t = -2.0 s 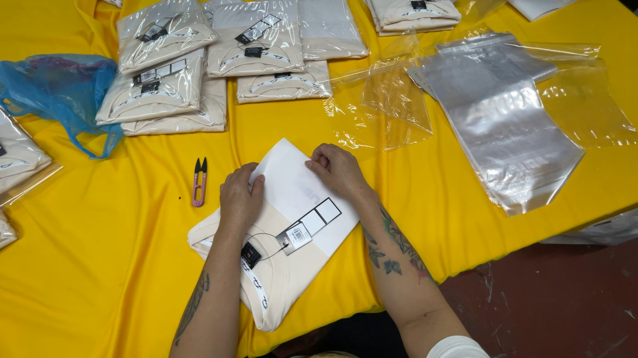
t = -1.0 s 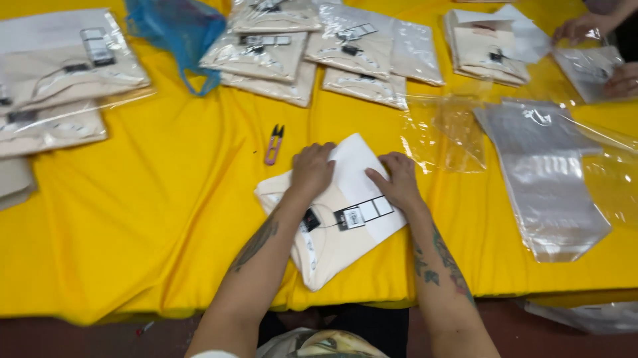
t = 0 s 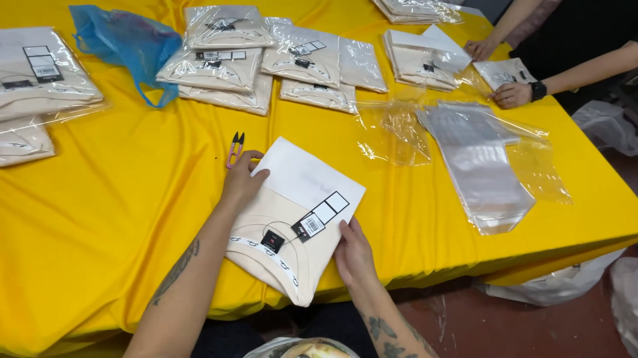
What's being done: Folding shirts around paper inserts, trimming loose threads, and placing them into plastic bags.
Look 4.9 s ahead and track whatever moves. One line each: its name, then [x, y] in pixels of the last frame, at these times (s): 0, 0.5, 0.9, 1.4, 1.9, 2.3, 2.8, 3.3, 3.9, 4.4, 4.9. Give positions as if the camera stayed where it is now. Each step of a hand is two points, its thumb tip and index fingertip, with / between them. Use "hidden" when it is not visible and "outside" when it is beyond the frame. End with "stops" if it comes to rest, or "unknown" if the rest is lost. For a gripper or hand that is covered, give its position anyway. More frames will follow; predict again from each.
folded cream shirt with paper insert and tags: [296, 219] [297, 211] [327, 159] [321, 153] stops
left hand: [265, 171]/[259, 157] [263, 168]/[258, 157] [265, 161]/[267, 148] [282, 179]/[289, 184] [283, 181]/[290, 186] [302, 198]/[307, 191] [307, 201]/[307, 192] [318, 204]/[326, 187] [314, 201]/[317, 189] [310, 198]/[314, 190] [310, 197]/[314, 191]
right hand: [343, 221]/[345, 206] [330, 201]/[347, 193] [357, 151]/[367, 147] [362, 149]/[373, 138] [366, 152]/[368, 142] [366, 152]/[365, 143] [364, 150]/[362, 144] [363, 151]/[369, 141] [392, 146]/[424, 138] [403, 141]/[435, 137] [454, 153]/[478, 156]

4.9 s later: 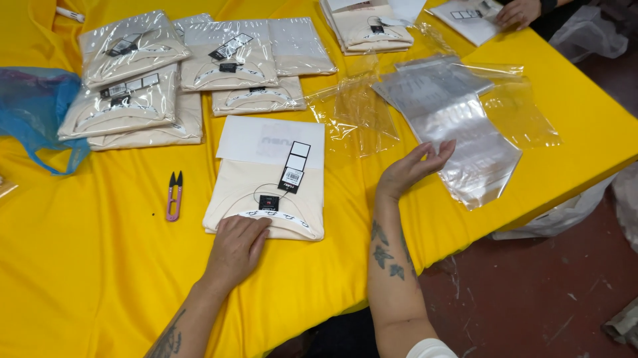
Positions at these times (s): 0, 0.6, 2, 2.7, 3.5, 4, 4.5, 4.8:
folded cream shirt with paper insert and tags: [268, 177] [269, 175] [273, 183] [240, 246] [243, 245] [243, 248] [235, 246] [235, 246]
left hand: [267, 230]/[271, 221] [268, 233]/[272, 225] [232, 211]/[220, 192] [181, 272]/[156, 247] [128, 282]/[112, 255] outside [54, 342]/[22, 332] [139, 300]/[122, 286]
right hand: [416, 139]/[444, 135] [385, 140]/[412, 123] [301, 166]/[312, 164] [327, 192]/[324, 193] [228, 193]/[234, 171] [232, 199]/[232, 174] [443, 165]/[461, 155] [473, 179]/[477, 180]

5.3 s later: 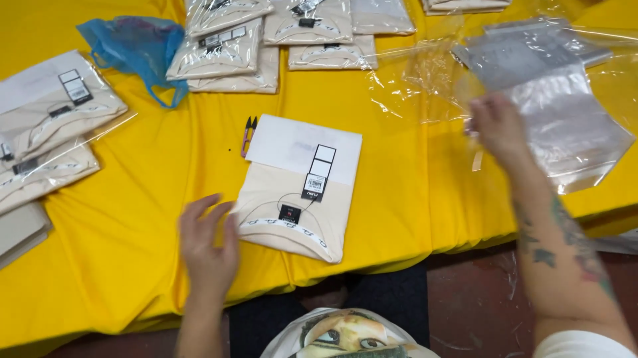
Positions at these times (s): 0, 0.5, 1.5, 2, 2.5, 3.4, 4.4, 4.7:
clear plastic bag: [508, 114] [436, 169] [435, 179] [425, 196] [407, 194] [370, 128] [328, 76] [339, 89]
left hand: [233, 218]/[234, 207] [366, 175]/[365, 167] [362, 162]/[363, 151] [365, 170]/[362, 160] [363, 171]/[359, 150] [337, 119]/[372, 123] [317, 116]/[317, 116] [319, 110]/[318, 108]
right hand: [477, 103]/[478, 109] [386, 151]/[362, 151] [411, 177]/[401, 183] [422, 177]/[409, 190] [396, 183]/[392, 189] [340, 198]/[371, 162] [355, 135]/[360, 131] [360, 131]/[374, 120]

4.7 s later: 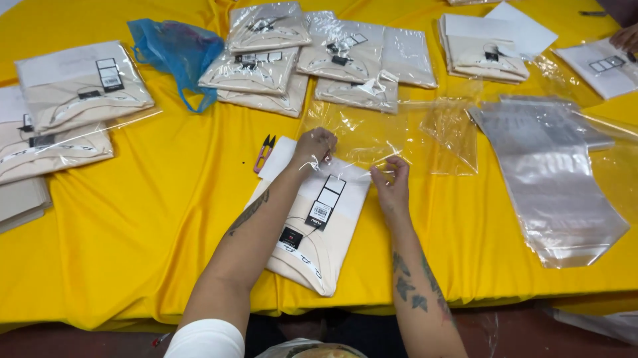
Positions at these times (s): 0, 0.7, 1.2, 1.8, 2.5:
clear plastic bag: [361, 124] [369, 136] [356, 131] [348, 124] [342, 128]
left hand: [338, 140]/[337, 138] [328, 139]/[325, 140] [307, 139]/[304, 140] [277, 132]/[279, 131] [288, 165]/[298, 141]
right hand: [374, 168]/[389, 160] [325, 179]/[338, 139] [320, 161]/[318, 145] [321, 165]/[319, 149] [313, 171]/[314, 150]

